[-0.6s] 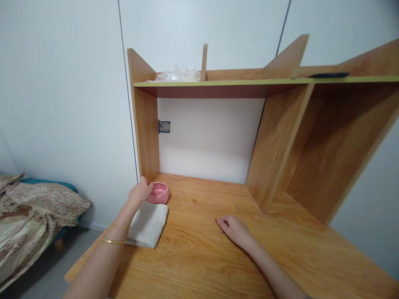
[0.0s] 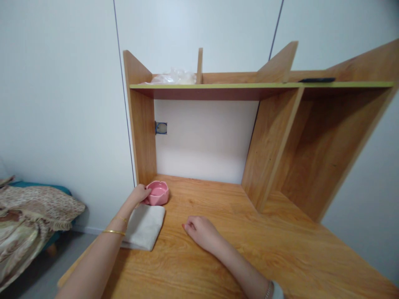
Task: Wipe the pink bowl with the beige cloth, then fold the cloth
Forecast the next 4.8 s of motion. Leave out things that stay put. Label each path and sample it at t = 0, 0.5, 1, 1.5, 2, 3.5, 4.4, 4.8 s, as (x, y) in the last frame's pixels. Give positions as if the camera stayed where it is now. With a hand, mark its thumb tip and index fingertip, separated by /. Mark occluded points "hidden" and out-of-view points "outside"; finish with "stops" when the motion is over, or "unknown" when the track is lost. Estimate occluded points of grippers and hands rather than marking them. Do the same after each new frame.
pink faceted bowl: (171, 194) (184, 194) (202, 208) (203, 209) (205, 212) (204, 217) (205, 202) (207, 202)
beige cloth: (144, 227) (136, 223) (139, 226) (167, 246) (250, 214) (232, 236) (213, 245) (205, 247)
right hand: (185, 226)/(186, 231) (144, 247)/(147, 236) (152, 243)/(151, 230) (193, 232)/(188, 234) (241, 187)/(240, 194) (212, 225)/(213, 225) (209, 217)/(207, 212) (199, 223)/(203, 216)

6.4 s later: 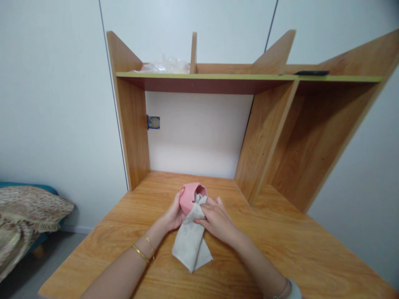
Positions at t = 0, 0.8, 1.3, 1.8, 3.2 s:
beige cloth: (191, 238) (186, 234) (192, 233) (187, 230) (187, 232)

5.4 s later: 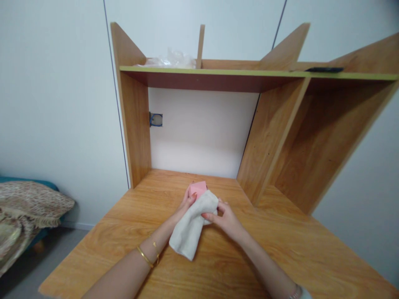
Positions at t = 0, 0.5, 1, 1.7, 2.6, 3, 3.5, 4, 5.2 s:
right hand: (201, 213)/(202, 210) (199, 219)/(201, 219) (203, 215)/(204, 213) (198, 216)/(200, 212) (198, 212)/(200, 209) (198, 217)/(200, 215) (202, 214)/(202, 210) (198, 219)/(201, 217) (200, 215)/(202, 210)

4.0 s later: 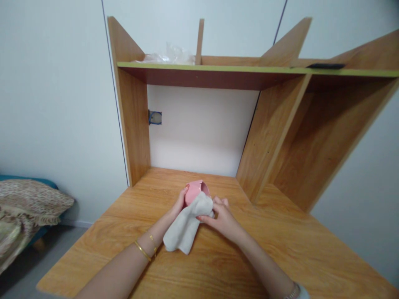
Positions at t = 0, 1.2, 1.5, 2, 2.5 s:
right hand: (197, 217)/(200, 214) (200, 213)/(201, 208) (200, 216)/(200, 212) (200, 212)/(200, 205) (198, 215)/(200, 213)

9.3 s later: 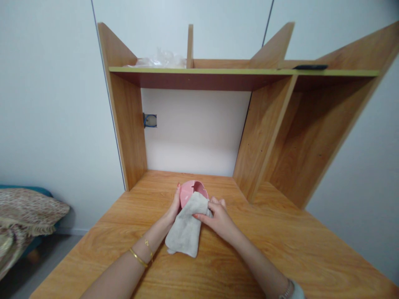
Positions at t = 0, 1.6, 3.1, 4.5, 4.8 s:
left hand: (181, 185)/(203, 192) (185, 191)/(204, 202) (189, 189)/(204, 197) (191, 190)/(203, 199) (182, 187)/(197, 192)

